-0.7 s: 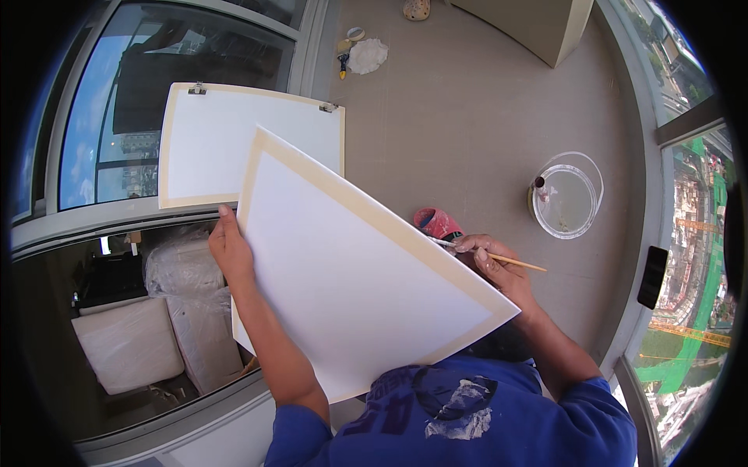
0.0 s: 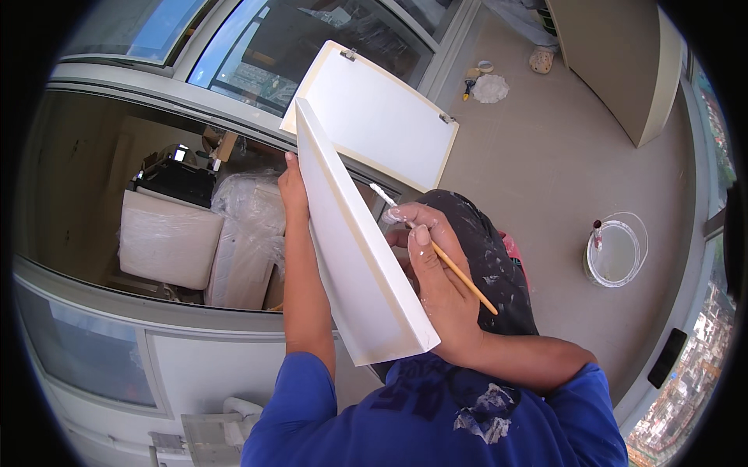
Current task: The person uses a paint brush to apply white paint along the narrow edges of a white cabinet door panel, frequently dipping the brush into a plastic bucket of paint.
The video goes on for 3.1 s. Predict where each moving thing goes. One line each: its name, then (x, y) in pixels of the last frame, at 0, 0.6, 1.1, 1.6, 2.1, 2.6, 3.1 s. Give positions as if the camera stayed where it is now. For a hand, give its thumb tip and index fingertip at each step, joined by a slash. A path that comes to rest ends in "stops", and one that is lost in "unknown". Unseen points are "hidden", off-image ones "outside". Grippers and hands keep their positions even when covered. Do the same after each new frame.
white cabinet door panel with taped edges: (351, 245) (337, 245) (376, 241) (424, 227) (416, 240) (438, 234) (426, 231)
thin wooden-handled paint brush: (435, 248) (380, 251) (425, 217) (562, 196) (603, 242) (626, 274) hidden
left hand: (288, 153)/(312, 168) (290, 152)/(312, 167) (314, 144)/(327, 164) (375, 119)/(382, 142) (396, 113)/(404, 131) (363, 153)/(363, 153) (364, 150)/(362, 149)
right hand: (420, 228)/(392, 215) (357, 232)/(334, 221) (411, 193)/(389, 186) (539, 172)/(523, 159) (577, 201)/(561, 185) (626, 268)/(629, 254) (635, 283)/(639, 262)

